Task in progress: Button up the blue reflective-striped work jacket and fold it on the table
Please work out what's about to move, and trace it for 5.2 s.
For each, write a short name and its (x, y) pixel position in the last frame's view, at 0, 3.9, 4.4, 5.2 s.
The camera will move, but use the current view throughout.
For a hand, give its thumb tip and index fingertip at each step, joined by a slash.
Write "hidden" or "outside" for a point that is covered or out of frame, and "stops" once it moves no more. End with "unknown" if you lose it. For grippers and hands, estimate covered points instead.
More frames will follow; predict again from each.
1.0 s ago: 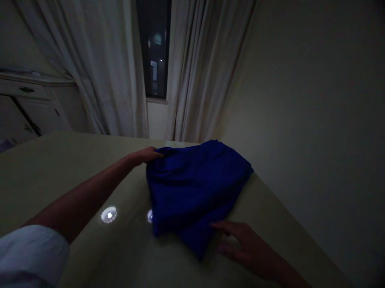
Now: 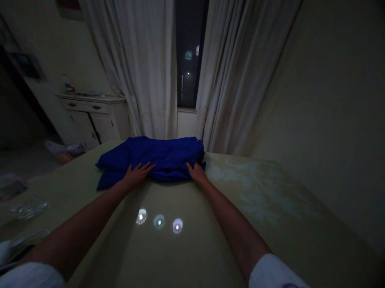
blue reflective-striped work jacket: hidden (211, 221) (211, 218) (207, 255)
folded blue work trousers: (153, 158) (144, 156) stops

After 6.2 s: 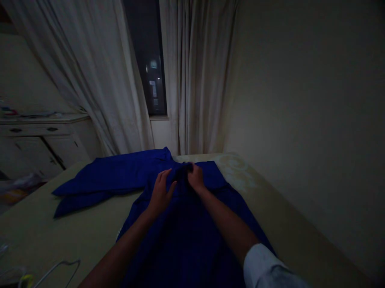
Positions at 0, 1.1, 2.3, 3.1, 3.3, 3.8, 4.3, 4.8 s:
blue reflective-striped work jacket: (188, 220) hidden (188, 209) (189, 228) (189, 226) (188, 228) (186, 226) (190, 229)
right hand: (190, 164)/(189, 163) (257, 196)/(260, 193) (186, 157)/(184, 148) outside outside outside outside outside

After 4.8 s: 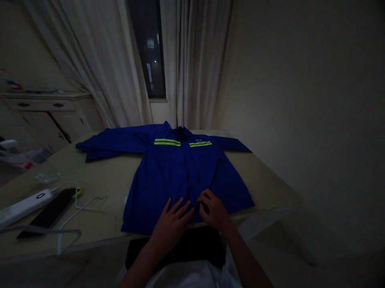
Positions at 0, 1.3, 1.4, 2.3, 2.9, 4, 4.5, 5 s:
blue reflective-striped work jacket: (185, 174) (184, 176) (183, 176) (185, 179) (185, 179) (186, 178) (188, 178) (188, 184)
left hand: (188, 223)/(195, 210) (182, 152)/(181, 147) (182, 152)/(182, 147) (181, 151)/(182, 147) (181, 152)/(182, 147) (180, 152)/(182, 147) (181, 151)/(184, 147) (192, 179)/(190, 170)
right hand: (201, 206)/(195, 203) (185, 150)/(184, 148) (183, 148)/(185, 147) (182, 148)/(184, 147) (182, 149)/(184, 148) (184, 149)/(183, 150) (196, 218)/(191, 218) (195, 244)/(192, 245)

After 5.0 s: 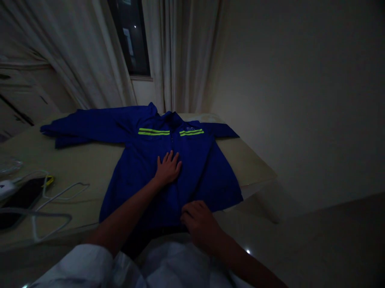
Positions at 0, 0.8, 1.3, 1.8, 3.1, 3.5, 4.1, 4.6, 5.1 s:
blue reflective-striped work jacket: (176, 166) (174, 166) (174, 167) (174, 167) (176, 161) (174, 153) (173, 156) (174, 158) (175, 159)
left hand: (180, 162)/(178, 154) (182, 213)/(181, 223) (183, 217)/(181, 229) (185, 217)/(182, 231) unknown
right hand: (183, 219)/(180, 220) (185, 210)/(182, 213) (185, 212)/(185, 210) (182, 211)/(182, 210) (177, 125)/(180, 120) (174, 114)/(182, 112) (172, 132)/(172, 130) (167, 148)/(167, 142) (173, 137)/(174, 134)

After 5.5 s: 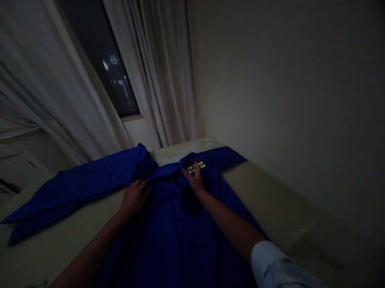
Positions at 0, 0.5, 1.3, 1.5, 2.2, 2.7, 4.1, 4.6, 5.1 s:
blue reflective-striped work jacket: (174, 220) (172, 218) (172, 216) (173, 214) (178, 217) (175, 217) (152, 229) (136, 271) (144, 277)
left hand: (152, 189)/(154, 183) (130, 189)/(125, 181) (118, 184)/(117, 179) (132, 184)/(128, 176) (148, 195)/(143, 185) (150, 194)/(146, 184) (104, 182)/(87, 179) outside unknown
right hand: (184, 169)/(193, 160) (175, 211)/(160, 179) (203, 161)/(203, 151) (198, 171)/(204, 162) (223, 159)/(230, 159) (226, 155)/(225, 151) (185, 161)/(189, 151) (242, 283)/(220, 252) (266, 211)/(253, 197)

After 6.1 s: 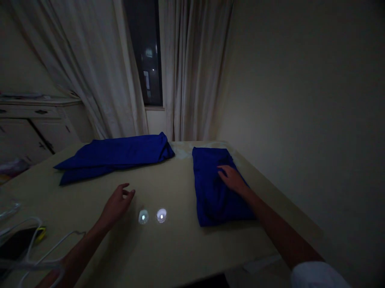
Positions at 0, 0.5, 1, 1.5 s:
blue reflective-striped work jacket: (218, 186) (234, 189) (234, 163) (233, 161)
left hand: (135, 189)/(130, 185) (152, 177)/(150, 171) (158, 166)/(157, 159) (162, 156)/(163, 157)
right hand: (219, 172)/(216, 168) (218, 195)/(218, 185) (221, 161)/(221, 157) (204, 210)/(201, 194)

